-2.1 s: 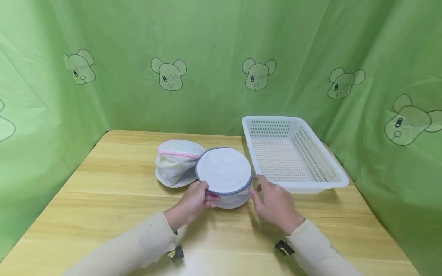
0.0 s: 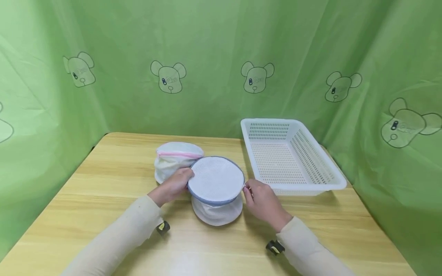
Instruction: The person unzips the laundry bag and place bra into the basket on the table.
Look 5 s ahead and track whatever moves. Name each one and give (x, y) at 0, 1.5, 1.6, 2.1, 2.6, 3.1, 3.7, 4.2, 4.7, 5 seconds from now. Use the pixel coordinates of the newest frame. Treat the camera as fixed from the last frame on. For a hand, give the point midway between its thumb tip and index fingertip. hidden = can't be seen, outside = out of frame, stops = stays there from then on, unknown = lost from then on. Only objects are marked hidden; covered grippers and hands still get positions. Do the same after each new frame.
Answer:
left hand: (208, 175) (241, 220) (244, 216) (238, 191) (235, 190) (235, 191) (235, 192) (232, 191) stops
right hand: (256, 190) (251, 190) (250, 190) (242, 196) (239, 198) (239, 199) (240, 200) (245, 199) stops

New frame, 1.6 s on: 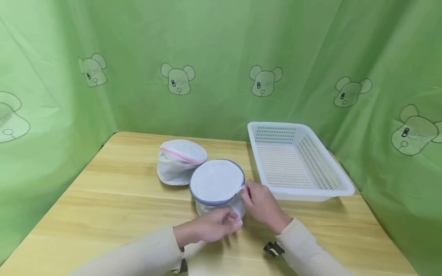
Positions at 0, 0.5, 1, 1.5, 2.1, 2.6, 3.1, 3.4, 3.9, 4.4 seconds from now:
left hand: (250, 218) (244, 193) (241, 193) (242, 193) (241, 194) (238, 193) (236, 194) (236, 194) (234, 193) (232, 193)
right hand: (256, 192) (248, 199) (245, 200) (245, 202) (246, 202) (251, 202) (252, 201) (254, 200) (256, 199) (257, 198)

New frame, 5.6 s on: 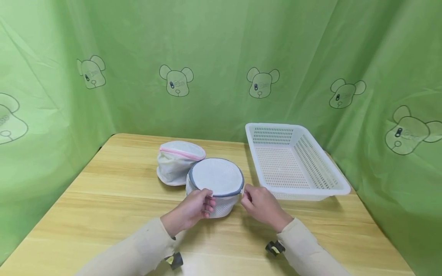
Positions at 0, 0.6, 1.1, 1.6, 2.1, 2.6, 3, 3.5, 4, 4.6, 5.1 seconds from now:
left hand: (225, 195) (222, 195) (220, 196) (217, 196) (216, 196) (215, 197) (212, 198) (210, 193) (217, 192) (221, 184) (231, 196)

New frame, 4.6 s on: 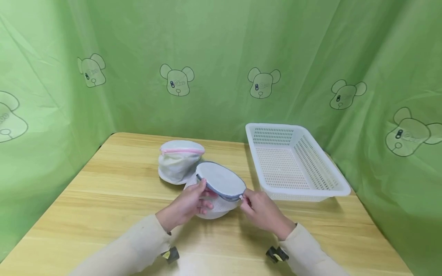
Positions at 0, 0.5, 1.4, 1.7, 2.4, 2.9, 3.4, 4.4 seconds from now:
left hand: (222, 185) (232, 197) (236, 193) (239, 197) (242, 198) (242, 199) (240, 200) (237, 201)

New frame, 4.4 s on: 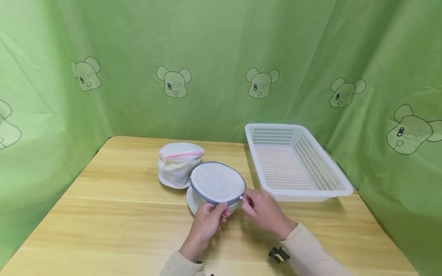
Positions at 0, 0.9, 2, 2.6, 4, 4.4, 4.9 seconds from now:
left hand: (238, 205) (233, 206) (225, 205) (221, 205) (216, 205) (217, 197) (228, 202)

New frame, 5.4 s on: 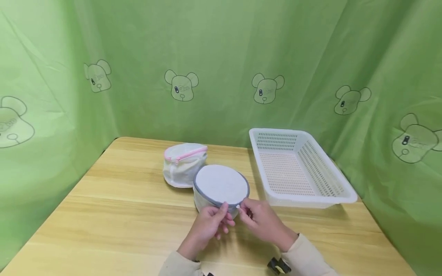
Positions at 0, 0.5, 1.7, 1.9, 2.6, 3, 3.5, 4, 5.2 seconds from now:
left hand: (240, 209) (242, 209) (238, 209) (236, 209) (232, 210) (232, 211) (230, 210) (227, 211) (223, 212)
right hand: (251, 212) (243, 217) (251, 214) (252, 213) (255, 211) (257, 210) (261, 207) (264, 206) (267, 204)

